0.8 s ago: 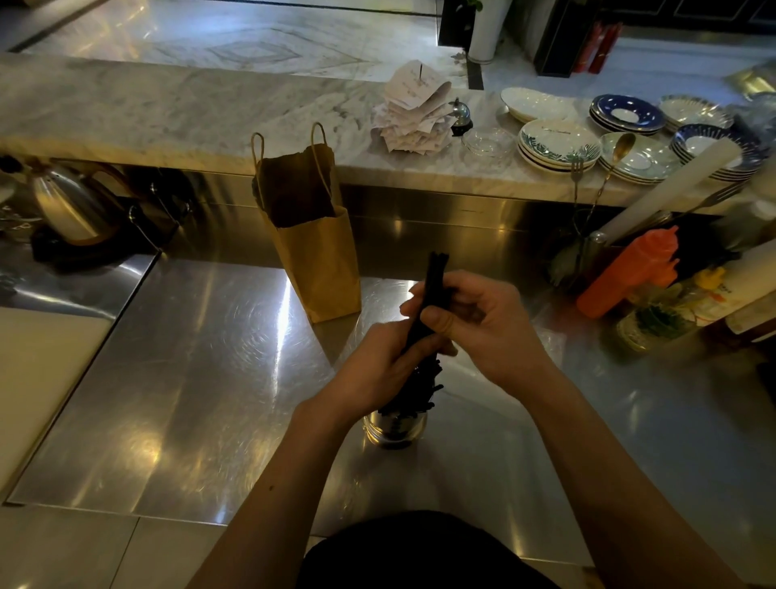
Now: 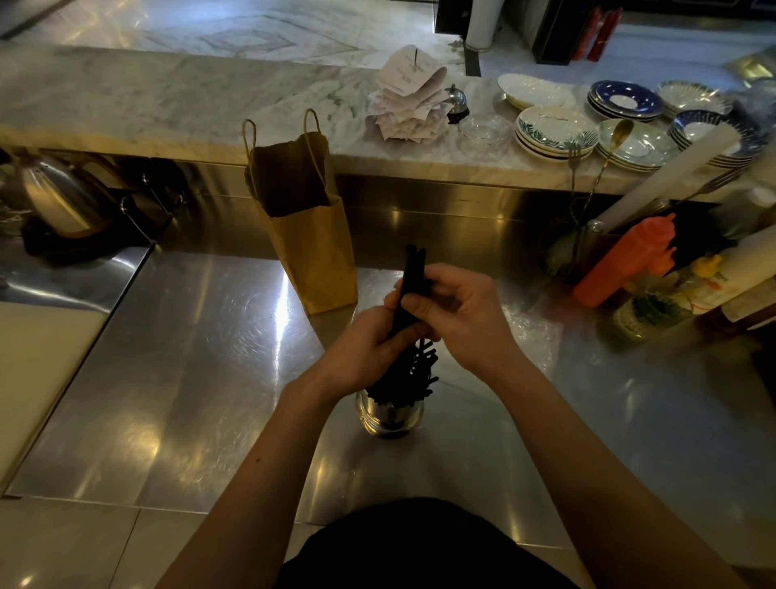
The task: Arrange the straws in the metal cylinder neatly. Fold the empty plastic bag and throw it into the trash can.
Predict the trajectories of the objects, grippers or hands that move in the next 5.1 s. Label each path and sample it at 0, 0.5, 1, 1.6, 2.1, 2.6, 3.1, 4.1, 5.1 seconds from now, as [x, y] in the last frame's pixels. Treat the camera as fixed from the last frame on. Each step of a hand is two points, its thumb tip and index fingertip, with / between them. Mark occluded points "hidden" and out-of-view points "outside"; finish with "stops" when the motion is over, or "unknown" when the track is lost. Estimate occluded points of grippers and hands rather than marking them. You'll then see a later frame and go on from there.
bunch of black straws: [409, 304] [396, 363] [399, 362] [400, 360] [400, 360] [400, 360] [400, 360] hidden hidden
clear plastic bag: [509, 330] [509, 330] [509, 330] [509, 330] [509, 330] [509, 330] [512, 334] [551, 349] outside
left hand: [420, 323]/[435, 318] [413, 347]/[418, 334] [408, 357]/[412, 348] [411, 359]/[403, 316] [476, 338]/[481, 321] [492, 368]/[470, 381] [490, 361]/[482, 369] [440, 345]/[438, 320] [282, 580]/[302, 465]
right hand: [405, 300]/[397, 280] [401, 333]/[387, 317] [416, 326]/[400, 311] [436, 322]/[422, 308] [498, 295]/[493, 279] [499, 309]/[503, 284] [512, 342]/[513, 337] [528, 291]/[516, 286] [487, 356]/[494, 412]

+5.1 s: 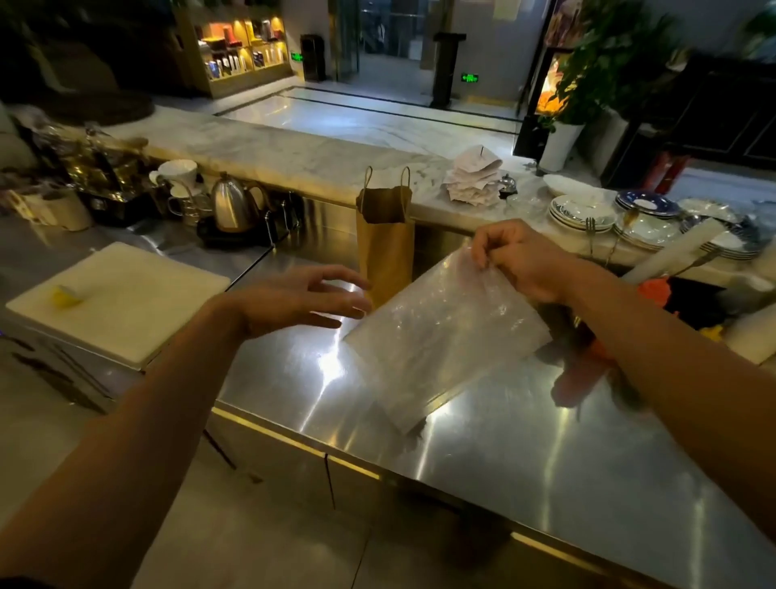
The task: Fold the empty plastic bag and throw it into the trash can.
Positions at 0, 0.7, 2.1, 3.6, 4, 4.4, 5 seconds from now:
clear plastic bag: [444, 338] [511, 312] [542, 329] outside outside hidden hidden
left hand: [366, 306]/[377, 290] [466, 303]/[462, 306] [436, 267]/[454, 261] outside outside unknown
right hand: [483, 266]/[477, 268] [519, 274]/[494, 274] [557, 276]/[551, 283] outside outside outside outside

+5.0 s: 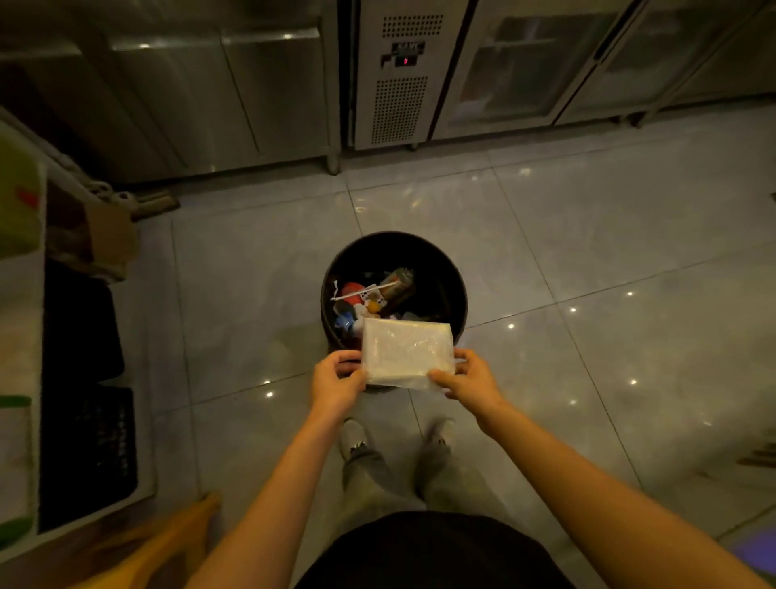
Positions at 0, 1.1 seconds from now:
clear plastic bag: [407, 352] [404, 326]
left hand: [365, 371]/[362, 356] [391, 337]/[388, 336]
right hand: [429, 370]/[444, 353] [422, 328]/[431, 315]

